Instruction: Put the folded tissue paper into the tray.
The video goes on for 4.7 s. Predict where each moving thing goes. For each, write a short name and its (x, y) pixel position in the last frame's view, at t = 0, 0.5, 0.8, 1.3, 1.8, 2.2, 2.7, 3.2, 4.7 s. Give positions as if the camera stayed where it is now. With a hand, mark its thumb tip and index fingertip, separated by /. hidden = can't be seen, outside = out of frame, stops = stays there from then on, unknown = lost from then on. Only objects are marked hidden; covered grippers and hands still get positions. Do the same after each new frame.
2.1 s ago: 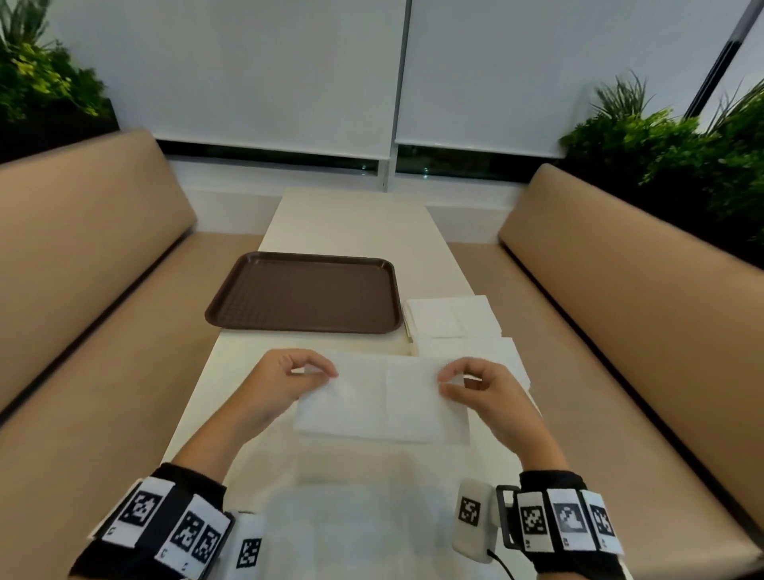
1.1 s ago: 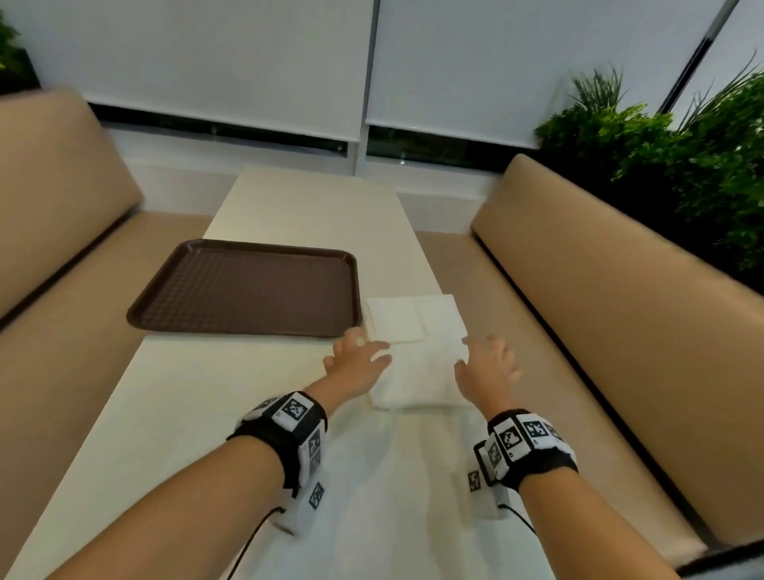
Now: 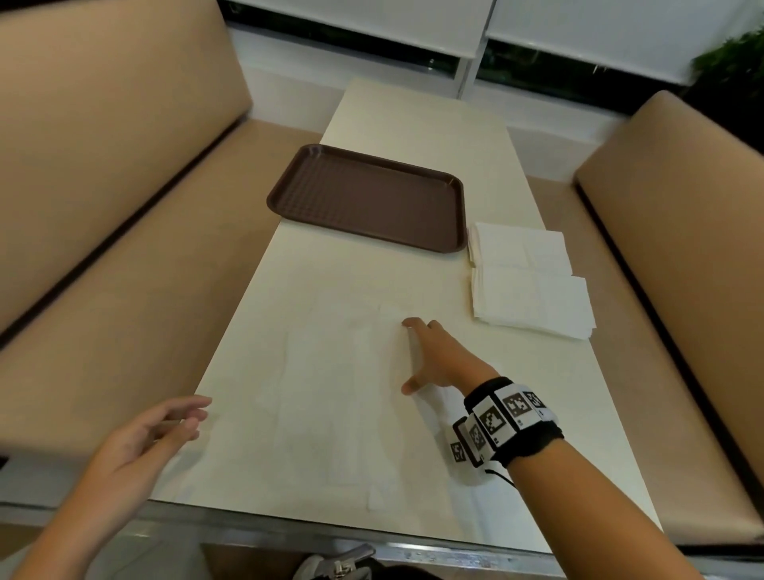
white tissue paper: (349, 401) (349, 414) (353, 426) (392, 342) (472, 279) (519, 270) (486, 320) (553, 282) (546, 299)
left hand: (195, 423)/(213, 411) (203, 429)/(209, 410) (210, 429)/(215, 411) (308, 346)/(259, 256) (432, 247)/(425, 231) (455, 223)/(496, 245) (458, 327)/(488, 311) (500, 274)/(513, 259) (205, 402)/(228, 392)
right hand: (401, 393)/(404, 322) (405, 386)/(399, 329) (405, 339)/(405, 335) (433, 268)/(432, 277) (518, 293)/(531, 231) (526, 278)/(514, 255) (541, 281)/(578, 239) (591, 301)/(599, 281) (428, 360)/(427, 349)

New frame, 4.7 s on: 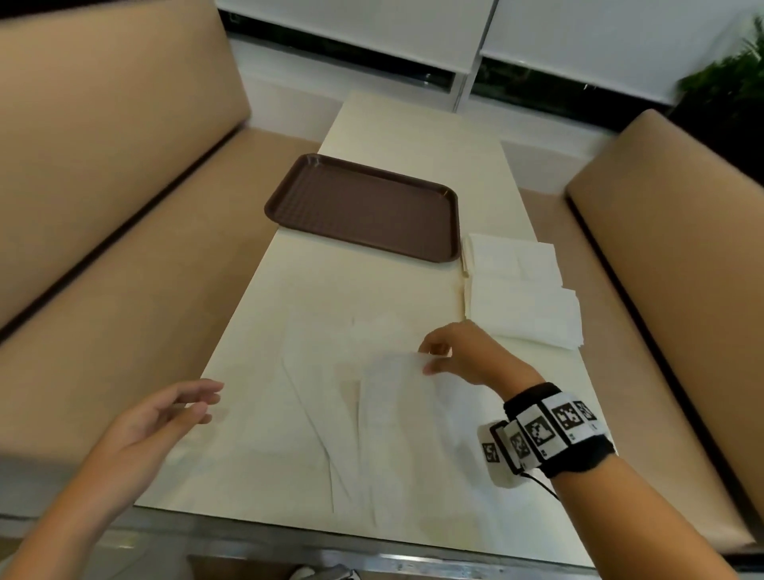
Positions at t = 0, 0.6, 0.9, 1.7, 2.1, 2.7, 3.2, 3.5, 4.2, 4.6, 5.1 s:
white tissue paper: (424, 442) (412, 328) (452, 260) (445, 267) (445, 304) (424, 299) (495, 253) (513, 241) (522, 252) stops
white tissue paper: hidden hidden hidden hidden hidden hidden hidden hidden hidden (401, 410) (433, 401)
left hand: (201, 407)/(224, 397) (349, 336)/(370, 282) (327, 222)/(365, 227) (402, 284)/(391, 249) (358, 265)/(394, 268) (408, 249)/(439, 256) (450, 238)/(465, 234) (487, 230)/(497, 232) (447, 237)/(460, 234) (279, 374)/(292, 370) (316, 349)/(313, 325)
right hand: (422, 368)/(421, 357) (469, 272)/(464, 280) (530, 176)/(523, 191) (513, 263)/(506, 235) (542, 268)/(523, 270) (452, 271)/(441, 277) (533, 262)/(530, 248) (555, 247)/(544, 242) (505, 282)/(503, 267) (424, 381)/(461, 348) (455, 336)/(461, 323)

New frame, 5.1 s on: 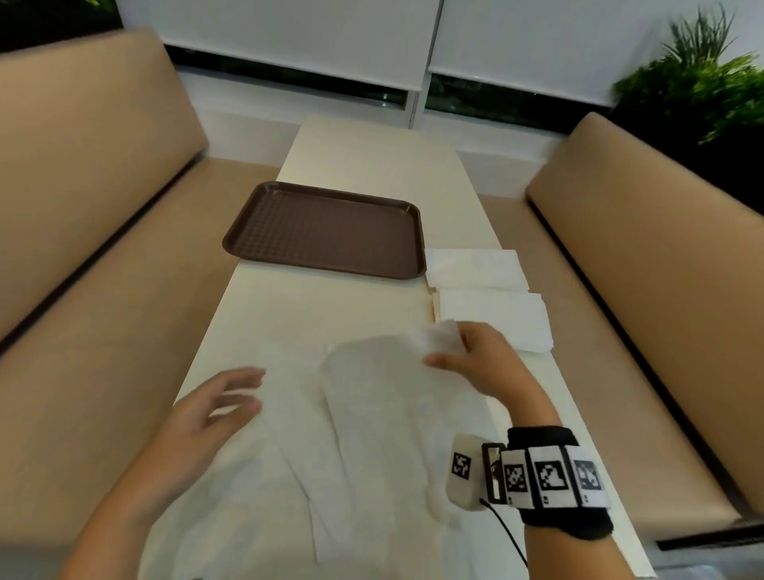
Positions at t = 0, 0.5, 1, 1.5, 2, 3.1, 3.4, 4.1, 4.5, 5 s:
white tissue paper: (406, 431) (455, 324) (457, 322) (431, 295) (441, 300) (425, 323) (426, 327) (410, 299) (414, 307) (469, 256)
left hand: (272, 396)/(270, 369) (390, 341)/(396, 314) (384, 278)/(387, 272) (357, 222)/(373, 214) (360, 260)/(360, 247) (329, 262)/(351, 263) (347, 252)/(346, 260) (403, 265)/(427, 273) (368, 252)/(400, 249) (423, 254)/(435, 244)
right hand: (422, 359)/(427, 345) (505, 291)/(504, 250) (550, 339)/(555, 343) (491, 314)/(481, 276) (493, 330)/(496, 296) (519, 315)/(542, 311) (520, 304)/(532, 298) (424, 269)/(411, 273) (456, 307)/(459, 308) (505, 257)/(503, 245)

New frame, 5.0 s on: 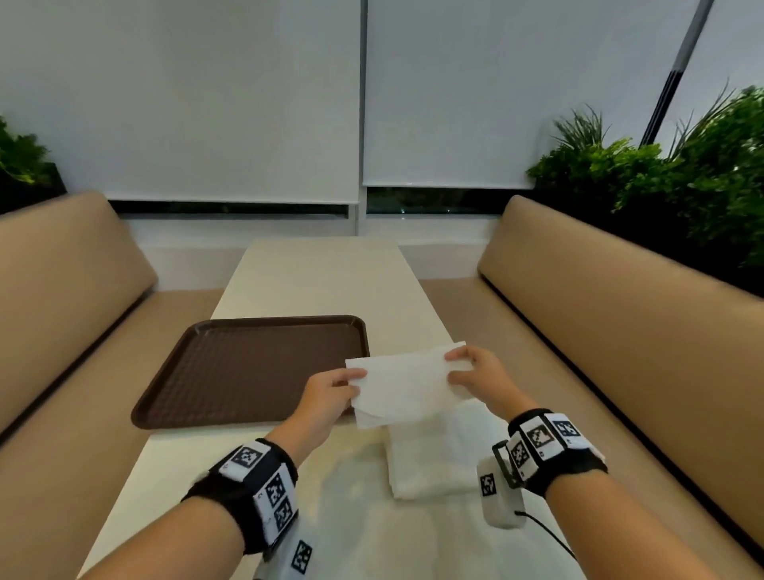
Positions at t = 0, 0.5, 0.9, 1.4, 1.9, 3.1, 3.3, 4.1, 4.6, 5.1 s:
white tissue paper: (408, 385) (425, 383) (432, 397) stops
white tissue paper: hidden hidden hidden outside outside (287, 544) (288, 547) outside outside (350, 505)
left hand: (356, 393)/(368, 378) (395, 385)/(393, 391) (341, 400)/(356, 394) outside outside (208, 554)/(219, 499) (198, 566)/(222, 513) outside (226, 533)/(250, 529) (287, 475)/(299, 466)
right hand: (449, 376)/(444, 362) (469, 393)/(464, 396) (397, 420)/(389, 396) outside/(344, 535) (296, 551)/(304, 547) (407, 504)/(399, 471) (408, 501)/(392, 504) (411, 517)/(406, 554) (253, 539)/(258, 565) (426, 489)/(421, 493)

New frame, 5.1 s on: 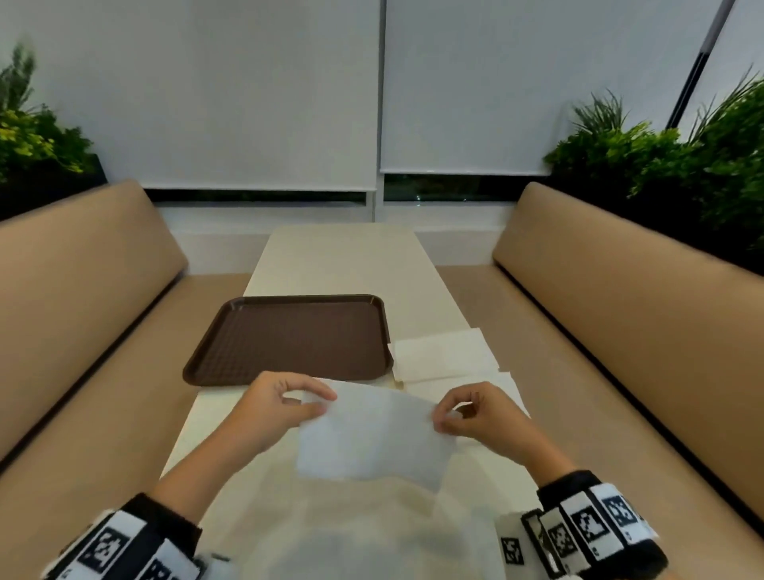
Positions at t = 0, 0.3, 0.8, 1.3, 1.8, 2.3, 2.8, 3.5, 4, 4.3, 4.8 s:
white tissue paper: (376, 433) (433, 348) (437, 352) (438, 359) stops
white tissue paper: hidden hidden hidden hidden outside outside (335, 486) (337, 521) (332, 563) (357, 503) (390, 427)
left hand: (325, 409)/(335, 400) (389, 350)/(396, 338) (415, 350)/(418, 355) (300, 469)/(316, 461) outside outside (313, 493)/(322, 428) (276, 443)/(343, 440) (330, 510)/(349, 455) (288, 483)/(309, 489) (337, 429)/(348, 415)
right hand: (439, 427)/(435, 429) (468, 338)/(461, 323) (474, 354)/(471, 352) (377, 484)/(378, 453) (351, 550)/(383, 498) (370, 529)/(368, 474) (388, 426)/(404, 353) (339, 493)/(350, 407) (391, 439)/(394, 386) (430, 434)/(405, 436) (452, 421)/(440, 385)

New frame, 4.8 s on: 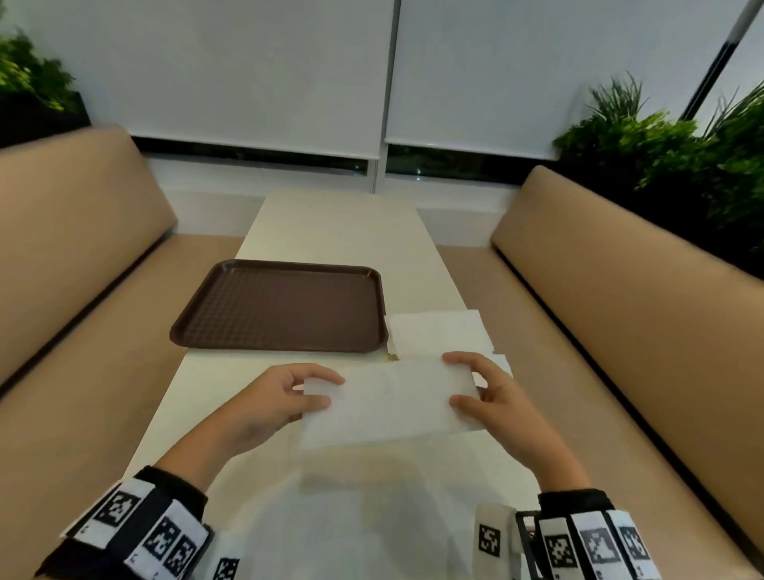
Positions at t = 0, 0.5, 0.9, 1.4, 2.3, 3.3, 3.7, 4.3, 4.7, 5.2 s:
white tissue paper: (388, 402) (441, 327) (436, 327) (437, 339) (437, 339) (437, 339) (437, 339) (437, 339) (437, 339) hidden
white tissue paper: hidden hidden hidden (281, 549) (254, 543) (292, 486) (258, 477) (308, 458) (360, 435) (440, 301)
left hand: (331, 400)/(343, 387) (403, 330)/(407, 318) (410, 322)/(405, 317) (242, 506)/(258, 492) outside (282, 407)/(300, 402) (279, 372)/(331, 386) (270, 377)/(266, 336) (323, 421)/(338, 392) (400, 325)/(406, 307)
right hand: (450, 400)/(441, 363) (482, 330)/(475, 322) (477, 313)/(478, 303) (330, 488)/(350, 451) (359, 463)/(338, 450) (373, 405)/(363, 356) (299, 438)/(268, 404) (393, 442)/(391, 391) (435, 422)/(432, 421) (477, 309)/(469, 300)

